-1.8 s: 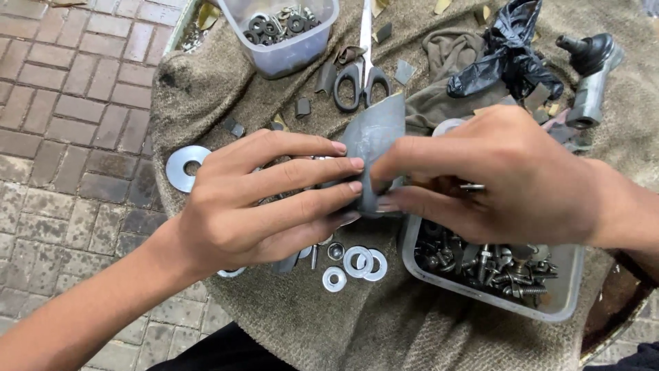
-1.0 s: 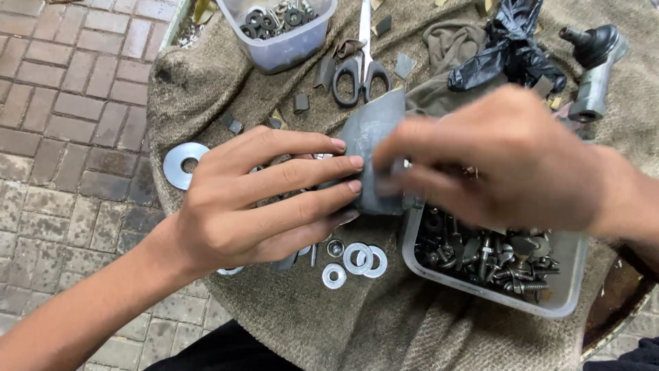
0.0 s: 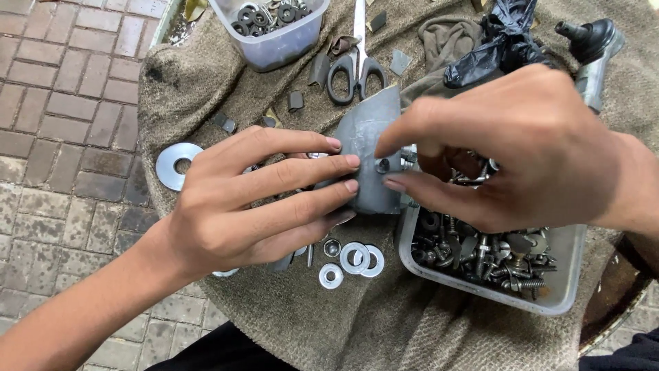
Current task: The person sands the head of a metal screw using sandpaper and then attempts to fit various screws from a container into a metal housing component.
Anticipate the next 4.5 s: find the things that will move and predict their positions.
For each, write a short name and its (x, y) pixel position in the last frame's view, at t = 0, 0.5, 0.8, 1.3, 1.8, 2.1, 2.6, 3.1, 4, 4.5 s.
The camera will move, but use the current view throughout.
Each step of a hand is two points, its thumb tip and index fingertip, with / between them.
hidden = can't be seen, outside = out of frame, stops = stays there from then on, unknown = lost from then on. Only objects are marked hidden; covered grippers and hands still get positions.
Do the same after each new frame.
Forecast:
small metal screw: (384, 165) (378, 183) (370, 198) (376, 189) (398, 146) (435, 107) (459, 86) (443, 96) (383, 161) (382, 144)
right hand: (389, 174)/(387, 154) (380, 179)/(380, 175) (376, 190)/(374, 184) (388, 175)/(373, 174) (398, 141)/(405, 132) (446, 90)/(422, 114) (465, 55)/(439, 98) (443, 74)/(454, 116) (392, 166)/(388, 150) (378, 161)/(384, 146)

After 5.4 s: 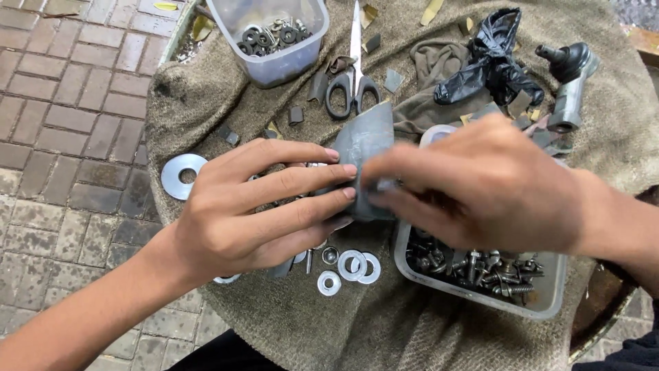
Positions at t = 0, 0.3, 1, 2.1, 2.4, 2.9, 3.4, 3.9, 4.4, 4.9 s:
small metal screw: (373, 190) (371, 195) (384, 145) (381, 140) (381, 141) (375, 182) (368, 206) (369, 194) (375, 166) (373, 170)
right hand: (382, 175)/(370, 179) (380, 189)/(370, 183) (384, 161)/(380, 154) (381, 158)/(377, 156) (380, 159)/(378, 159) (372, 194)/(374, 187) (370, 200)/(371, 195) (372, 167)/(372, 190) (380, 165)/(375, 157) (381, 172)/(379, 162)

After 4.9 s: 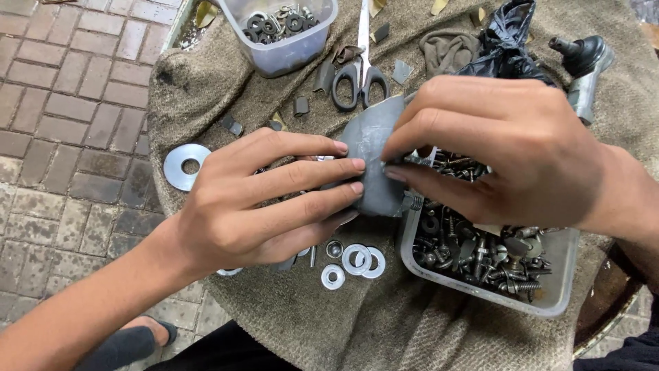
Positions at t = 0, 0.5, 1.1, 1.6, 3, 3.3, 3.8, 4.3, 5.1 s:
small metal screw: (385, 163) (388, 166) (388, 134) (387, 145) (393, 141) (390, 150) (420, 120) (441, 120) (391, 158)
left hand: (350, 210)/(356, 190) (351, 206)/(356, 191) (345, 212)/(357, 192) (339, 201)/(355, 195) (343, 203)/(354, 189) (344, 203)/(355, 189) (339, 204)/(356, 193) stops
right hand: (393, 165)/(391, 154) (381, 186)/(383, 168) (384, 156)/(383, 144) (384, 170)/(381, 159) (391, 163)/(393, 148) (389, 158)/(388, 145) (426, 109)/(416, 114) (457, 95)/(430, 119) (392, 170)/(400, 147)

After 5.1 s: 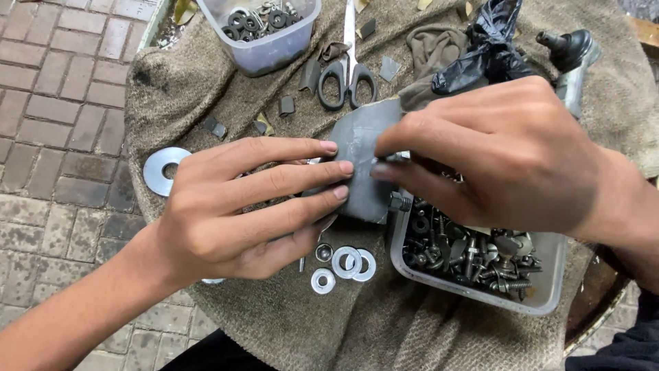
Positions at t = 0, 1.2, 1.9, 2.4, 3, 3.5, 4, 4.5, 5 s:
small metal screw: (377, 161) (371, 152) (363, 192) (364, 197) (365, 203) (373, 169) (373, 157) (373, 144) (385, 147)
grey sandpaper sheet: (364, 160) (363, 162) (366, 151) (368, 149) (374, 146) (363, 154) (363, 158) (364, 157) (359, 165)
left hand: (321, 212)/(342, 195) (326, 211)/(344, 195) (322, 218)/(343, 193) (329, 217)/(340, 196) (335, 210)/(348, 193) (319, 218)/(343, 192) (317, 210)/(342, 196) (327, 213)/(345, 194) (324, 215)/(337, 201)
right hand: (378, 174)/(385, 149) (374, 178)/(371, 153) (370, 189)/(363, 174) (381, 179)/(367, 171) (372, 198)/(365, 185) (371, 181)/(366, 163) (374, 171)/(371, 158) (371, 166)/(370, 156) (379, 157)/(391, 141)

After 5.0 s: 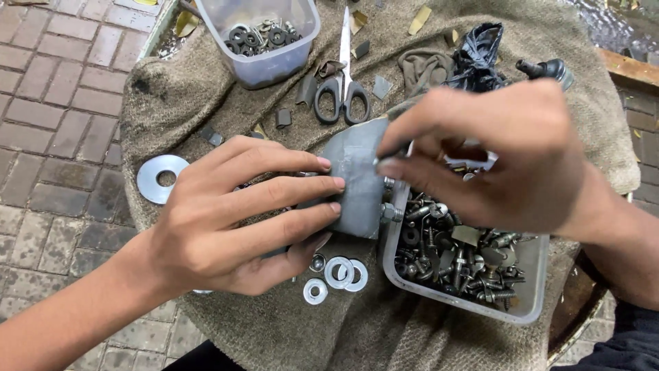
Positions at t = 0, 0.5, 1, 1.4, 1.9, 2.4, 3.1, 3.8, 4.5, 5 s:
small metal screw: (381, 160) (366, 180) (365, 155) (366, 160) (361, 173) (361, 173) (364, 171) (369, 174) (366, 188) (366, 168)
left hand: (322, 223)/(334, 210) (325, 231)/(337, 206) (324, 232)/(339, 207) (319, 231)/(339, 204) (319, 236)/(338, 206) (314, 238)/(337, 209) (323, 235)/(343, 200) (330, 235)/(350, 207) (327, 229)/(345, 201) (323, 222)/(348, 196)
right hand: (375, 169)/(386, 154) (378, 183)/(371, 166) (369, 168)/(364, 156) (370, 173)/(364, 165) (380, 185)/(368, 150) (370, 186)/(360, 131) (377, 179)/(366, 159) (378, 174)/(376, 162) (373, 184)/(360, 175) (372, 175)/(365, 170)

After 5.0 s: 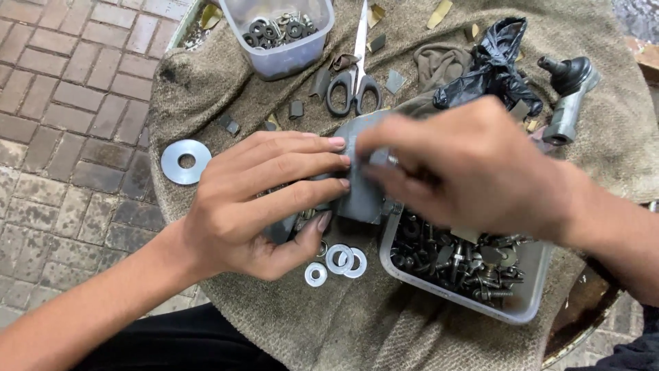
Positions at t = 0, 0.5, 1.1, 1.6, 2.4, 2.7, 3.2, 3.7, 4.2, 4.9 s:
small metal screw: (367, 161) (367, 159) (362, 189) (372, 140) (369, 157) (364, 170) (364, 169) (362, 183) (364, 157) (371, 158)
right hand: (371, 168)/(366, 163) (373, 165)/(368, 164) (367, 187)/(364, 184) (374, 152)/(377, 140) (369, 160)/(383, 152) (374, 165)/(372, 141) (371, 181)/(367, 160) (368, 189)/(364, 182) (376, 162)/(373, 155) (380, 168)/(373, 136)

